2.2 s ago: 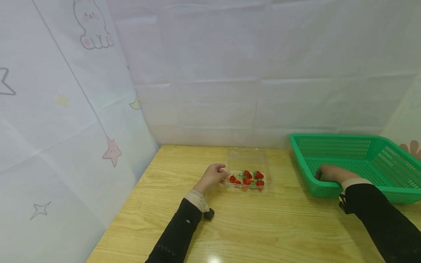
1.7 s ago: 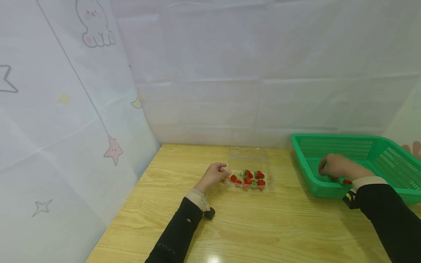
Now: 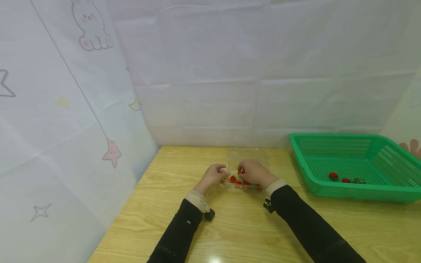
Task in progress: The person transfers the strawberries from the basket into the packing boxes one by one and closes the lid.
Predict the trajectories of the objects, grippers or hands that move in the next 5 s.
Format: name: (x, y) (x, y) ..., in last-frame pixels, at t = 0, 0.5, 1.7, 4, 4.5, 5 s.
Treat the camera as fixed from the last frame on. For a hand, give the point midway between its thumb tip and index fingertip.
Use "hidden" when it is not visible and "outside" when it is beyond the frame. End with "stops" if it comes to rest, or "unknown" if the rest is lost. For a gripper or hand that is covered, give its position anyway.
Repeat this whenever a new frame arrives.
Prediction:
red strawberry: (241, 172) (239, 176) (240, 181) stops
right hand: (243, 175) (242, 179) (254, 170) unknown

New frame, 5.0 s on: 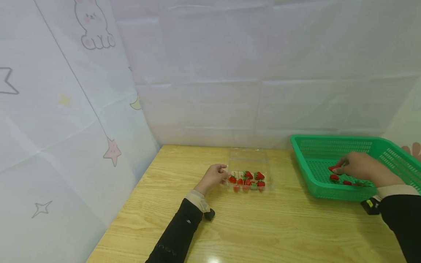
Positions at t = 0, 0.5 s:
red strawberry: (334, 169) (294, 155)
right hand: (343, 171) (298, 160)

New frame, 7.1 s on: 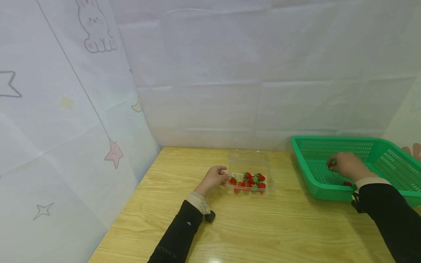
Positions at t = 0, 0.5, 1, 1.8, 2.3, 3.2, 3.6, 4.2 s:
red strawberry: (332, 164) (315, 143) (271, 156) (244, 171) (240, 176) stops
right hand: (335, 169) (314, 148) (272, 160) (245, 173) (244, 179) (243, 177) (258, 168) (317, 161)

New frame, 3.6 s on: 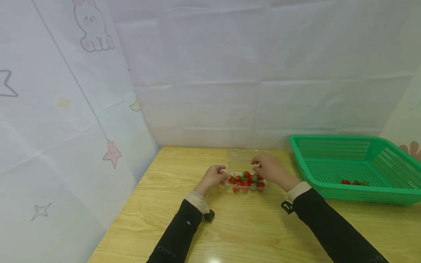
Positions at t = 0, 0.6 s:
right hand: (257, 168) (315, 161)

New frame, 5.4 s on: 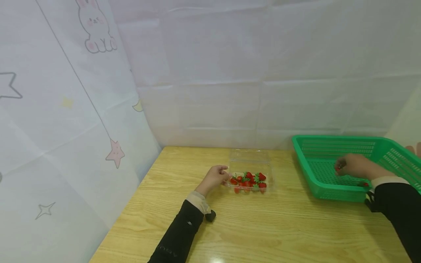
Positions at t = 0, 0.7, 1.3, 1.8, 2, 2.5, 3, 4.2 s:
red strawberry: (340, 167) (276, 147) (243, 164) (240, 169) (239, 171) (238, 173) stops
right hand: (342, 174) (276, 152) (243, 167) (241, 172) (241, 174) (240, 173) (249, 167) (343, 169)

